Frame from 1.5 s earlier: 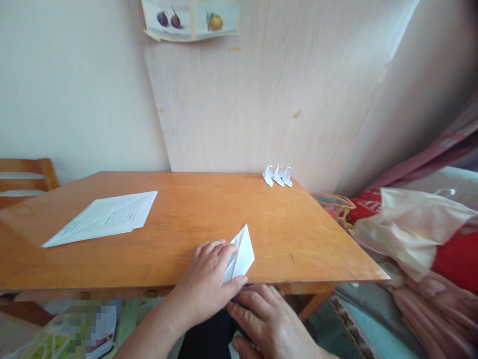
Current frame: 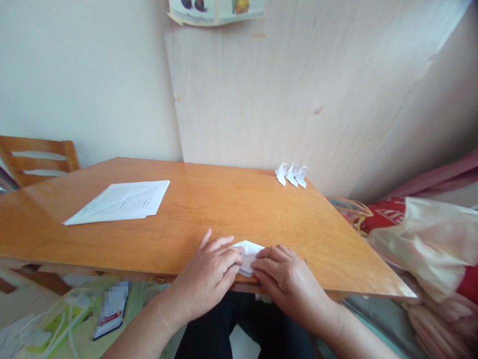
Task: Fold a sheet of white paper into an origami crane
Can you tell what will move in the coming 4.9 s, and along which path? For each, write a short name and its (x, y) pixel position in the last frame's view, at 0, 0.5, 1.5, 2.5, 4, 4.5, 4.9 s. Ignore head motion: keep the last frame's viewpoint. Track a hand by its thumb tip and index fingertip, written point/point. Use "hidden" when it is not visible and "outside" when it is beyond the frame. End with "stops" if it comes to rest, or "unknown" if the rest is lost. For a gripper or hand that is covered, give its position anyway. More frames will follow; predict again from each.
left hand: (237, 266)/(243, 271) (239, 265)/(239, 270) (237, 265)/(237, 268) (240, 257)/(243, 263) (240, 261)/(247, 265) (240, 265)/(247, 269) (240, 265)/(248, 268)
right hand: (259, 272)/(254, 277) (260, 264)/(263, 275) (257, 262)/(263, 275) (256, 259)/(260, 267) (257, 259)/(261, 264) (264, 258)/(266, 261) (270, 259)/(274, 262)

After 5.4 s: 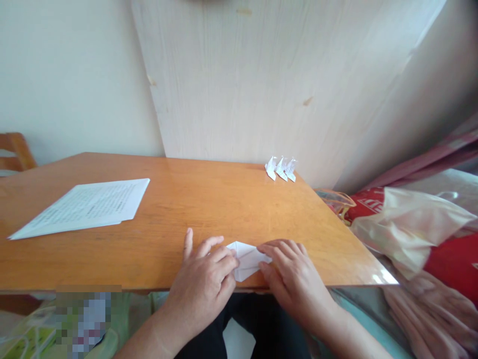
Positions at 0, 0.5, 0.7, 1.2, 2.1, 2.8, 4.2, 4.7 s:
folded white origami paper: (245, 260) (238, 261) (236, 262) (233, 262) (232, 262) (233, 258) (231, 262) (238, 262)
left hand: (230, 269)/(239, 271) (226, 272)/(239, 265) (222, 273)/(233, 265) (217, 267)/(218, 270) (212, 267)/(214, 272) (235, 263)/(217, 269) (205, 264)/(211, 258) (254, 297)/(244, 251)
right hand: (266, 264)/(257, 254) (246, 291)/(235, 261) (243, 300)/(235, 261) (244, 304)/(236, 261) (247, 304)/(237, 260) (248, 305)/(236, 262) (245, 307)/(236, 262) (250, 305)/(236, 258)

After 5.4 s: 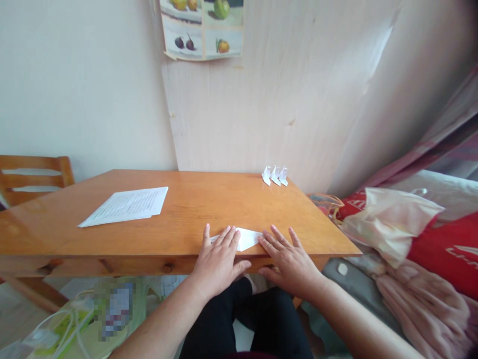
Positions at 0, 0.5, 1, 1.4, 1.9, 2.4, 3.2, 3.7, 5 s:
folded white origami paper: (244, 238) (245, 239) (241, 240) (236, 239) (234, 239) (239, 240) (246, 238) (246, 244) (241, 235)
left hand: (250, 262)/(243, 232) (249, 262)/(244, 232) (241, 263)/(242, 233) (234, 265)/(229, 234) (218, 266)/(210, 234) (237, 261)/(240, 231) (242, 259)/(245, 238) (238, 252)/(246, 242) (229, 230)/(238, 224)
right hand: (261, 272)/(258, 240) (256, 264)/(261, 231) (233, 275)/(241, 232) (233, 275)/(242, 233) unknown

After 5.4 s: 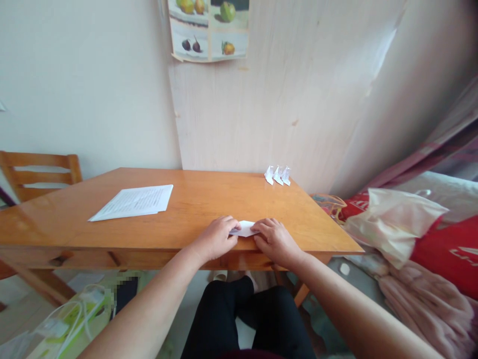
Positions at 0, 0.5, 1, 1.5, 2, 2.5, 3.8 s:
right hand: (259, 237)/(253, 235) (254, 234)/(253, 236) stops

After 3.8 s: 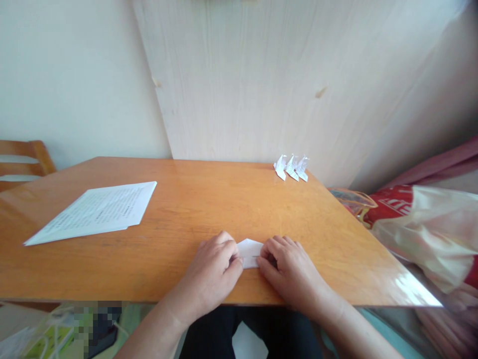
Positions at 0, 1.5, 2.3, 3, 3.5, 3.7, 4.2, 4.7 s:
left hand: (234, 256)/(234, 268) (238, 263)/(252, 263) (239, 261)/(251, 263) (239, 261)/(250, 261) (228, 256)/(238, 258) (221, 262)/(230, 267) (213, 269)/(225, 271) (215, 269)/(225, 272)
right hand: (263, 258)/(267, 264) (271, 259)/(275, 261) (260, 291)/(247, 281) (252, 289)/(250, 282) (248, 290)/(250, 286) (249, 292)/(251, 289) (249, 287)/(250, 285) (247, 290)/(245, 283)

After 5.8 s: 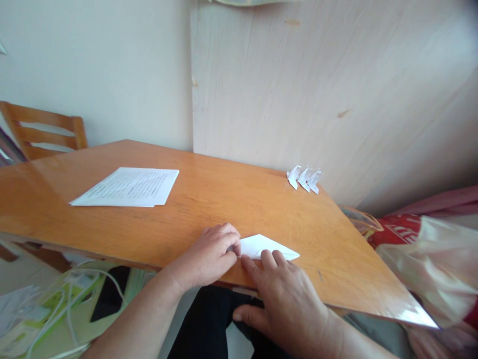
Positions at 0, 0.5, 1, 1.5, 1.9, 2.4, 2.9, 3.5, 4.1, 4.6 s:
folded white origami paper: (259, 246) (260, 245) (257, 246) (256, 247) (255, 245) (255, 244) (262, 246) (267, 249) (273, 256) (268, 258)
left hand: (233, 253)/(238, 258) (233, 249)/(239, 254) (256, 251)/(240, 253) (246, 252)/(239, 252) (256, 254)/(240, 252) (255, 254)/(240, 252) (253, 253)/(240, 251) (253, 251)/(256, 244) (275, 277)/(274, 258) (240, 266)/(270, 257)
right hand: (235, 314)/(245, 262) (232, 325)/(244, 258) (273, 255)/(264, 245) (272, 251)/(268, 249) (270, 253)/(265, 248) (266, 259)/(269, 252) (291, 260)/(286, 251) (289, 270)/(282, 262) (274, 321)/(261, 314) (290, 261)/(277, 247)

